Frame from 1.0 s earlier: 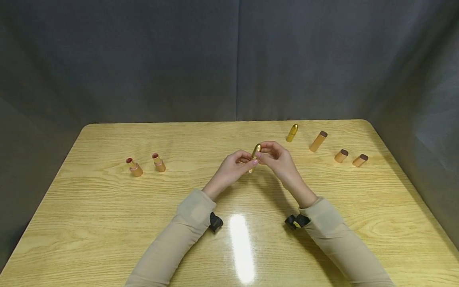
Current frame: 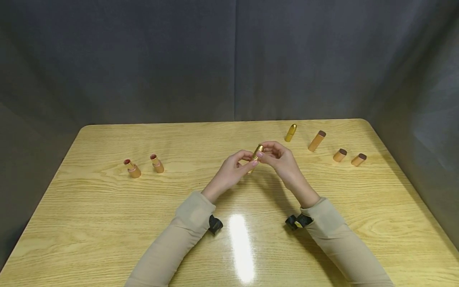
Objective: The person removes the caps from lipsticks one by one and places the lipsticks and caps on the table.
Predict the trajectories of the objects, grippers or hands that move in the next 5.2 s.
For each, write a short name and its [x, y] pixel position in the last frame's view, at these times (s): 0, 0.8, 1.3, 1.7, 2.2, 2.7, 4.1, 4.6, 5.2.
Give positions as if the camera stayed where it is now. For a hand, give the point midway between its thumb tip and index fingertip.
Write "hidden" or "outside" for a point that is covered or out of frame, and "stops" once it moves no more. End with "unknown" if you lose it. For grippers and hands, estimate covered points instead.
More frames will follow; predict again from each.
gold lipstick base: [252, 167] [251, 168] [251, 169] [251, 169] [251, 166] [240, 163] [198, 158] [194, 159] [191, 161]
gold bullet-shaped lipstick cap: [257, 151] [256, 153] [255, 154] [256, 154] [258, 148] [265, 144] [279, 142] [288, 141] [299, 141]
left hand: [256, 158] [255, 159] [255, 161] [256, 160] [254, 158] [244, 155] [203, 150] [199, 153] [196, 154]
right hand: [258, 150] [255, 152] [254, 153] [256, 151] [259, 145] [266, 140] [278, 139] [286, 139] [295, 138]

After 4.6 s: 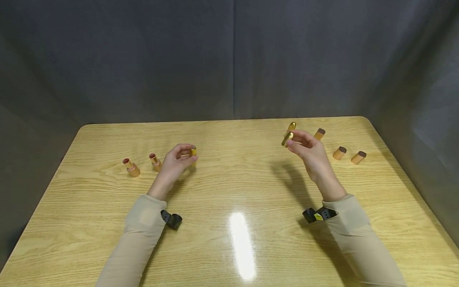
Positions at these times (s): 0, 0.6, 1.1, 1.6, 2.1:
gold bullet-shaped lipstick cap: [288, 139] [298, 139] [305, 138] [318, 136] [337, 134]
right hand: [285, 137] [294, 136] [301, 136] [314, 135] [330, 133]

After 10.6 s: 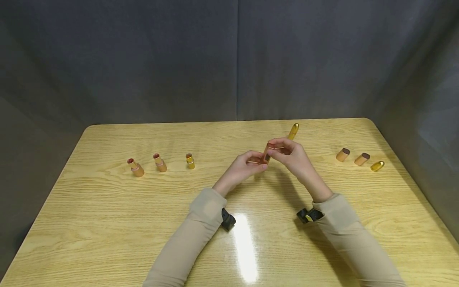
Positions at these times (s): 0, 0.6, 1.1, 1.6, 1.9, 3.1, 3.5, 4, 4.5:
rose-gold lipstick base: [263, 163] [260, 167] [258, 165] [256, 166] [255, 166] [254, 163] [247, 161] [236, 157] [226, 155]
rose-gold square lipstick cap: [269, 150] [264, 152] [263, 149] [262, 149] [262, 149] [271, 143] [277, 140] [287, 139] [293, 141]
left hand: [265, 159] [262, 158] [261, 155] [260, 155] [260, 155] [258, 158] [250, 156] [240, 152] [230, 150]
right hand: [267, 146] [263, 147] [263, 148] [262, 148] [262, 149] [271, 141] [279, 138] [287, 137] [292, 138]

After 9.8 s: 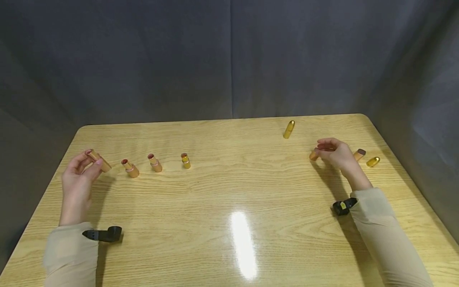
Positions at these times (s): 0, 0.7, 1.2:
rose-gold lipstick base: [99, 161] [110, 166] [114, 169]
left hand: [107, 155] [117, 160] [121, 162]
right hand: [312, 146] [311, 133] [305, 125]

